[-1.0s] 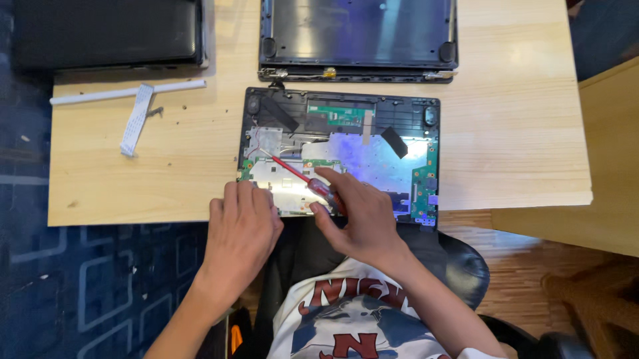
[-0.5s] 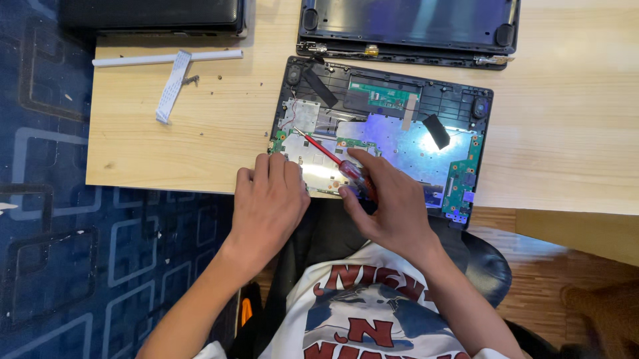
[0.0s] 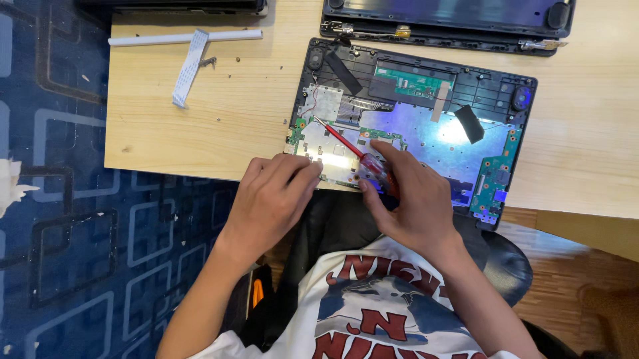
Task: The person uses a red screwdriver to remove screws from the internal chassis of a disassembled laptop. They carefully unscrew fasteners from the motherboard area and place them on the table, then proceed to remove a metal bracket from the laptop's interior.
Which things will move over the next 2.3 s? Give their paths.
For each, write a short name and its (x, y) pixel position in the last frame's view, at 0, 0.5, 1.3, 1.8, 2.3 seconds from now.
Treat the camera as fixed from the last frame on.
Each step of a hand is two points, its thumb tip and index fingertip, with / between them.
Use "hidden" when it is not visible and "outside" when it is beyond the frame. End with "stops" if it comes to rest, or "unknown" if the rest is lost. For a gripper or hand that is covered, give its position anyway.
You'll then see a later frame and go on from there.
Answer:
red screwdriver: (360, 156) (360, 157) (354, 158) (365, 155) (374, 151)
left hand: (312, 178)/(318, 171) (317, 175)/(315, 171) (313, 172)/(316, 167) (316, 171)/(318, 168) (311, 174)/(303, 131)
right hand: (364, 182)/(370, 143) (363, 181)/(370, 142) (353, 188)/(363, 152) (369, 170)/(382, 158) (379, 165)/(389, 152)

